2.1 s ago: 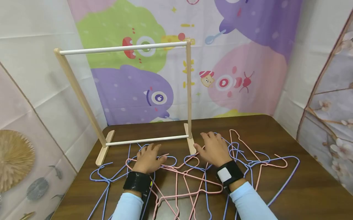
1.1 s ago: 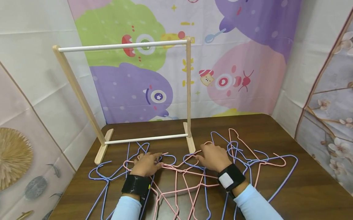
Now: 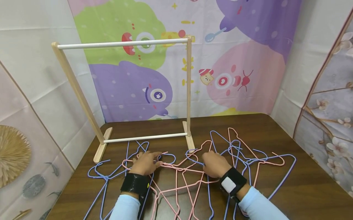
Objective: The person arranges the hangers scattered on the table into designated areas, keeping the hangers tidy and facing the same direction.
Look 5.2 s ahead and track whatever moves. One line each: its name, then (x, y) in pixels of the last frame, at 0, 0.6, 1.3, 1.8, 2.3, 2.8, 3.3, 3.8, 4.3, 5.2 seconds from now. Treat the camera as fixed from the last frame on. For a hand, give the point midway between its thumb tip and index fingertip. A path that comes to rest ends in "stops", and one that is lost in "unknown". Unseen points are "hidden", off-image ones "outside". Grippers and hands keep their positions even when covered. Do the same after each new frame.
blue wire hanger: (222, 179) (231, 176) (224, 173) (226, 174) (225, 173) (220, 162) (212, 157) (199, 149) (183, 125) (179, 96)
right hand: (204, 163) (213, 157) (212, 146) (216, 154) (216, 153) (211, 141) (201, 138) (190, 130) (176, 107) (172, 78)

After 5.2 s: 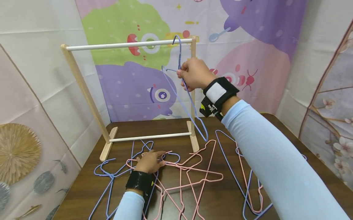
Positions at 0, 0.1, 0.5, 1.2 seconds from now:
blue wire hanger: (184, 95) (184, 93) (181, 85) (190, 86)
right hand: (177, 78) (177, 76) (172, 67) (183, 68)

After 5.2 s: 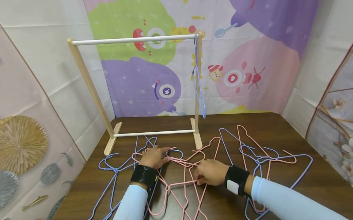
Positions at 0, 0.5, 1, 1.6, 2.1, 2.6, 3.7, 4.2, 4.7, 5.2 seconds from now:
pink wire hanger: (176, 172) (181, 166) (183, 156) (179, 143) (176, 139) (168, 128) (168, 99) (179, 82) (187, 74) (169, 74)
left hand: (168, 150) (147, 149) (144, 163) (147, 163) stops
right hand: (197, 180) (199, 175) (201, 159) (199, 156) (194, 154) (185, 148) (171, 107) (177, 88) (182, 80) (165, 77)

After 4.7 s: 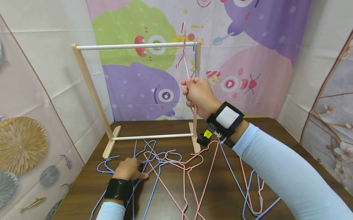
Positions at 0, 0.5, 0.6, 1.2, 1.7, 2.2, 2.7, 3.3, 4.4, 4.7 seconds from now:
pink wire hanger: (187, 78) (169, 78) (165, 78) (154, 81) (153, 85) (148, 88) (151, 89) stops
right hand: (182, 83) (166, 81) (162, 81) (150, 84) (150, 90) (144, 94) (149, 104) (154, 130) (183, 177) (184, 187)

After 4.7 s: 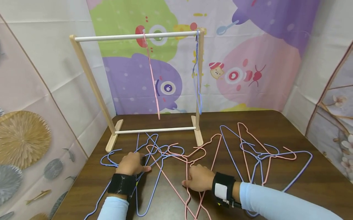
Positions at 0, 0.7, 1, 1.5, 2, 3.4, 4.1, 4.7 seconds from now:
pink wire hanger: (200, 171) (204, 172) (207, 173) (213, 169) (211, 166) (191, 126) (183, 89) (167, 76)
left hand: (148, 159) (148, 159) (148, 159) (149, 158) (158, 164) (158, 169) stops
right hand: (186, 181) (195, 182) (198, 179) (206, 171) (210, 163) (193, 126) (182, 89) (168, 77)

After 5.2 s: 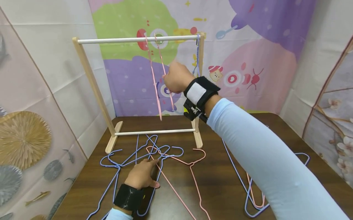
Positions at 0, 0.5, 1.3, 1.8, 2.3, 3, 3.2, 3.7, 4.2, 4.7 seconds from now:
pink wire hanger: (165, 78) (162, 85) stops
blue wire hanger: (255, 197) (255, 197) (255, 197) (255, 197) (255, 197) (255, 197) (255, 197) (255, 197) (278, 172) (280, 169)
right hand: (166, 81) (163, 87) (163, 107) (172, 133) (207, 157) (248, 162) (255, 167) (258, 176) (248, 177) (254, 176)

